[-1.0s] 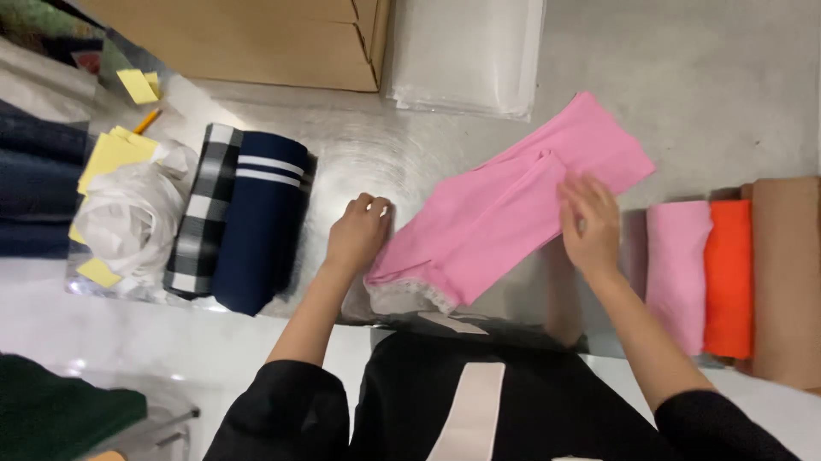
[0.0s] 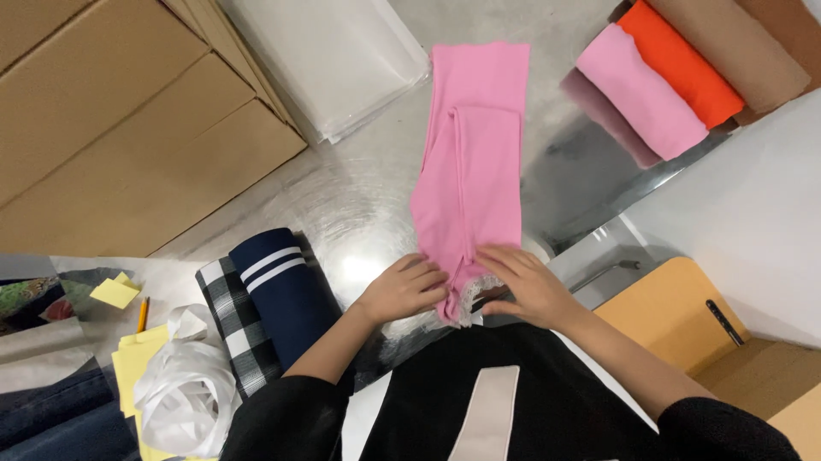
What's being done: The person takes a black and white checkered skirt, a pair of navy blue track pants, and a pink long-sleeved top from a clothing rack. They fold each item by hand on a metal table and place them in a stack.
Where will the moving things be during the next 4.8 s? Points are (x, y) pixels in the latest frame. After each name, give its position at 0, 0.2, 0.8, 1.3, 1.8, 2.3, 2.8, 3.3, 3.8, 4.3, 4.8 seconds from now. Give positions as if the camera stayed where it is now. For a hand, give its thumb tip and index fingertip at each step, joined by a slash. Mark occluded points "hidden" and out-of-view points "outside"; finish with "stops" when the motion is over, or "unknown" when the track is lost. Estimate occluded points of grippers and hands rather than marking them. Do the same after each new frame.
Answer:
pink long-sleeved top: (475, 177) (470, 170) (472, 160) (471, 156) (470, 150) (472, 146) (479, 155) (476, 138) (465, 122) (468, 102) (468, 119)
left hand: (443, 308)/(442, 288) (449, 288)/(445, 271) (430, 222)/(419, 212) (446, 274)/(447, 220) (436, 226)/(429, 221) (437, 199)/(421, 194) (454, 216)/(441, 193) (447, 169)/(444, 169) (462, 172)/(453, 146) (447, 102)/(437, 120) (435, 114)/(428, 105)
right hand: (477, 307)/(474, 256) (483, 304)/(479, 260) (499, 260)/(484, 249) (477, 259)/(474, 243) (497, 215)/(497, 209) (466, 225)/(461, 203) (478, 199)/(477, 188) (467, 209)/(468, 172) (461, 168)/(465, 145) (455, 151)/(458, 104) (458, 158)/(465, 130)

